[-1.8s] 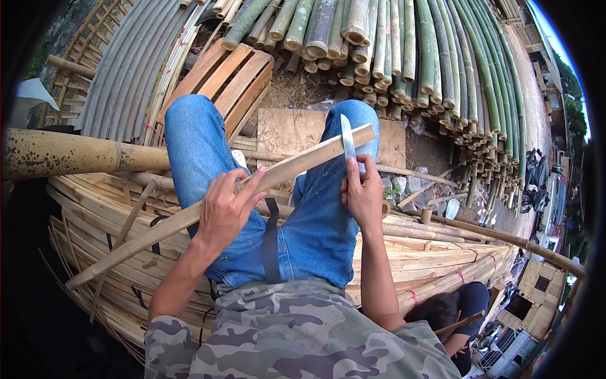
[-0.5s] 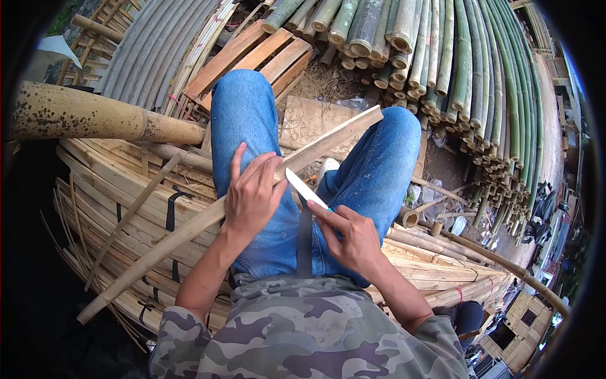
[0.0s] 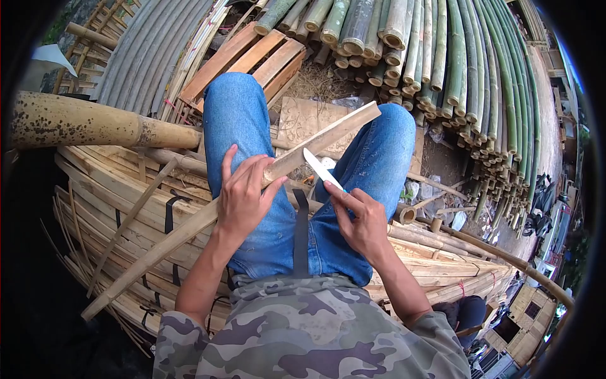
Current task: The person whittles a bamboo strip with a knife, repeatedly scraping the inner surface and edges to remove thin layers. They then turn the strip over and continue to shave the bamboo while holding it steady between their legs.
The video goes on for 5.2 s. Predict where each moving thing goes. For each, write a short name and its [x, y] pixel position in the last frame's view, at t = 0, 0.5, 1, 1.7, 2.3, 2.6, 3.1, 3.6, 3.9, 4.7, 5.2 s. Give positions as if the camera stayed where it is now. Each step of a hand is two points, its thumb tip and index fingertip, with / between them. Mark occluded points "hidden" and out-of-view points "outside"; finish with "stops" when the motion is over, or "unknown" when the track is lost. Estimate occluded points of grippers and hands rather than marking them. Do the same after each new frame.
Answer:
split bamboo strip: [246, 190] [258, 183] [297, 182] [286, 183] [298, 178] [300, 178] [297, 176] stops
knife with blue handle: [329, 178] [339, 164] [416, 160] [407, 152] [417, 152] [415, 150] [397, 150] [411, 139] [408, 140] [414, 131] [412, 129]
left hand: [283, 180]/[271, 164] [273, 191]/[264, 172] [311, 192]/[295, 176] [346, 175]/[317, 169] [351, 171]/[324, 165] [352, 170]/[326, 164] [350, 168]/[324, 162] [349, 166]/[323, 161] stops
right hand: [335, 202]/[326, 181] [348, 180]/[344, 159] [419, 169]/[406, 169] [409, 154]/[395, 164] [421, 153]/[409, 165] [417, 149]/[406, 167] [404, 151]/[395, 165] [414, 140]/[402, 154] [411, 141]/[397, 156] [415, 130]/[403, 149] [412, 130]/[402, 149]

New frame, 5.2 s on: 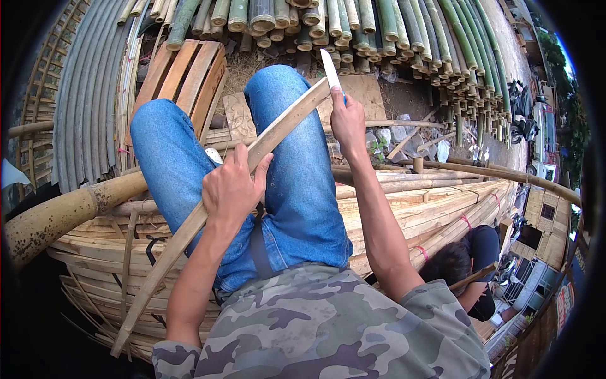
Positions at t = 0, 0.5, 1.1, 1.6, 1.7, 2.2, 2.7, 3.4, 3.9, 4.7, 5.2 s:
split bamboo strip: [223, 189] [223, 189] [226, 187] [229, 182] [229, 183] [223, 190] [220, 193] [212, 202] [219, 201] [220, 191] [219, 192]
knife with blue handle: [335, 85] [339, 101] [343, 93] [342, 90] [340, 91] [336, 96] [320, 113] [320, 110] [299, 139] [317, 96] [289, 116]
left hand: [269, 156]/[241, 162] [269, 162]/[241, 166] [270, 163]/[243, 167] [272, 160]/[245, 163] [273, 159]/[246, 163] [269, 161]/[243, 167] [269, 164]/[243, 163] [219, 211]/[204, 193] [230, 203]/[218, 184] [231, 198]/[222, 174] [230, 189]/[221, 168]
right hand: [335, 86]/[333, 110] [338, 102]/[336, 124] [345, 93]/[352, 115] [345, 92]/[352, 113] [343, 92]/[351, 110] [339, 98]/[345, 119] [326, 117]/[335, 138] [323, 115]/[325, 137] [305, 145]/[310, 162] [319, 97]/[322, 118] [293, 121]/[296, 134]

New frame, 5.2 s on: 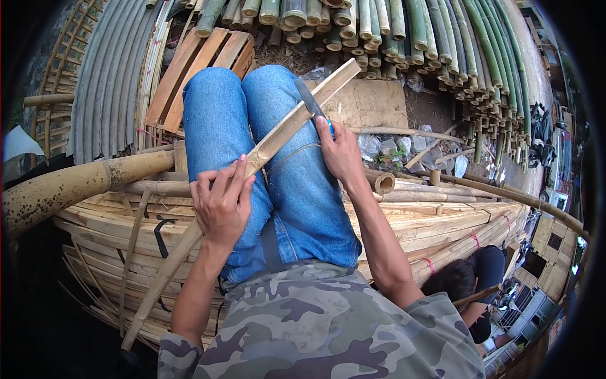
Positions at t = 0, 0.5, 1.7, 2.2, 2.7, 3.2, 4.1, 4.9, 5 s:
knife with blue handle: [316, 113] [343, 83] [337, 107] [325, 115] [342, 97] [328, 105] [321, 113] [339, 83] [338, 84]
left hand: [250, 178]/[244, 156] [255, 180]/[248, 154] [267, 170]/[259, 146] [268, 159]/[261, 134] [278, 153]/[267, 133] [277, 153]/[265, 131] [275, 154]/[263, 133] [276, 149]/[266, 124] [275, 150]/[266, 126]
right hand: [320, 118]/[321, 132] [345, 87]/[343, 105] [338, 110]/[336, 135] [328, 118]/[329, 139] [343, 99]/[342, 120] [331, 106]/[330, 124] [326, 116]/[328, 130] [339, 86]/[340, 109] [339, 86]/[343, 111]

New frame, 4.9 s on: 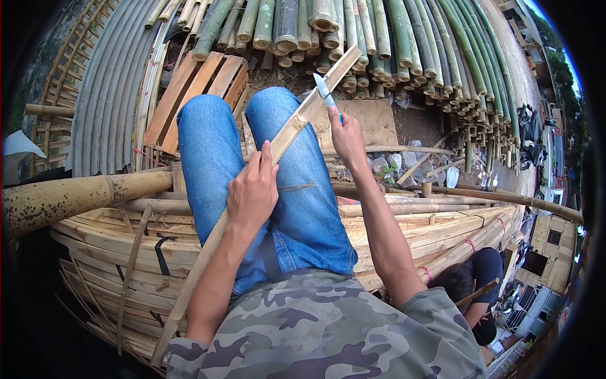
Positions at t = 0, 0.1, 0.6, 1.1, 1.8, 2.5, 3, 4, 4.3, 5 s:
split bamboo strip: [248, 188] [248, 187] [249, 186] [248, 185] [249, 187] [251, 185] [257, 206] [265, 203] [268, 202] [271, 196]
knife with blue handle: [330, 104] [329, 105] [320, 132] [311, 107] [318, 131] [326, 118] [330, 146] [305, 191] [303, 184] [301, 183]
left hand: [276, 166]/[266, 143] [275, 167]/[266, 145] [273, 167]/[263, 146] [273, 167]/[262, 146] [274, 170]/[264, 148] [275, 170]/[265, 149] [253, 227]/[245, 201] [297, 183]/[290, 179] [285, 174]/[290, 179] [287, 170]/[287, 177]
right hand: [330, 106]/[332, 128] [330, 107]/[335, 130] [322, 136]/[321, 154] [315, 110]/[316, 127] [320, 137]/[320, 154] [327, 121]/[324, 139] [330, 152]/[335, 167] [307, 203]/[318, 198] [304, 193]/[317, 199] [300, 193]/[312, 200]

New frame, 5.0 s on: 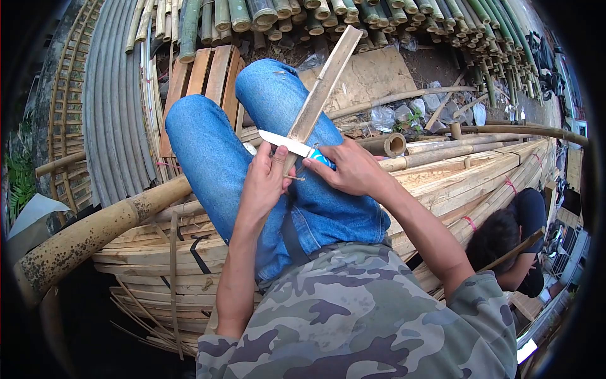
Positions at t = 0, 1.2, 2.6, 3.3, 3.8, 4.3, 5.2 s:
split bamboo strip: [277, 173] [278, 182] [279, 192] [284, 189] [279, 198] [240, 198] [254, 187]
knife with blue handle: [307, 152] [310, 155] [335, 113] [326, 183] [346, 156] [345, 144] [350, 127]
left hand: [286, 142]/[291, 149] [291, 153]/[299, 163] [294, 184]/[282, 192] [301, 186]/[285, 176] [301, 195]/[277, 189] [251, 201]/[239, 173] [279, 170]/[265, 147]
right hand: [307, 163]/[325, 167] [315, 167]/[335, 165] [332, 119]/[344, 135] [328, 196]/[349, 192] [345, 164]/[359, 172] [343, 152]/[354, 160] [348, 131]/[355, 144]

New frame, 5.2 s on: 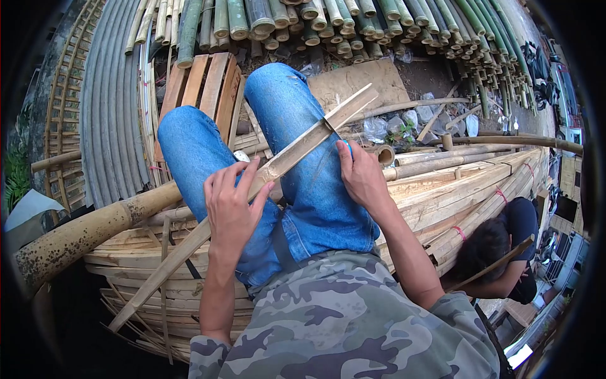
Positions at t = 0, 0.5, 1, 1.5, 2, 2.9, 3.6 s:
split bamboo strip: [246, 194] [250, 180] [253, 178] [253, 180] [252, 180] [243, 186] [243, 179]
knife with blue handle: [341, 138] [313, 175] [318, 179] [311, 171] [304, 155] [359, 107] [349, 64]
left hand: [271, 178]/[258, 156] [285, 158]/[273, 139] [286, 159]/[275, 138] [283, 162]/[267, 145] [284, 161]/[266, 148] [260, 179]/[254, 151] [264, 168]/[255, 143]
right hand: [339, 142]/[346, 155] [316, 179]/[331, 188] [318, 189]/[333, 197] [309, 180]/[330, 189] [308, 161]/[325, 173] [365, 109]/[372, 129] [351, 62]/[360, 84]

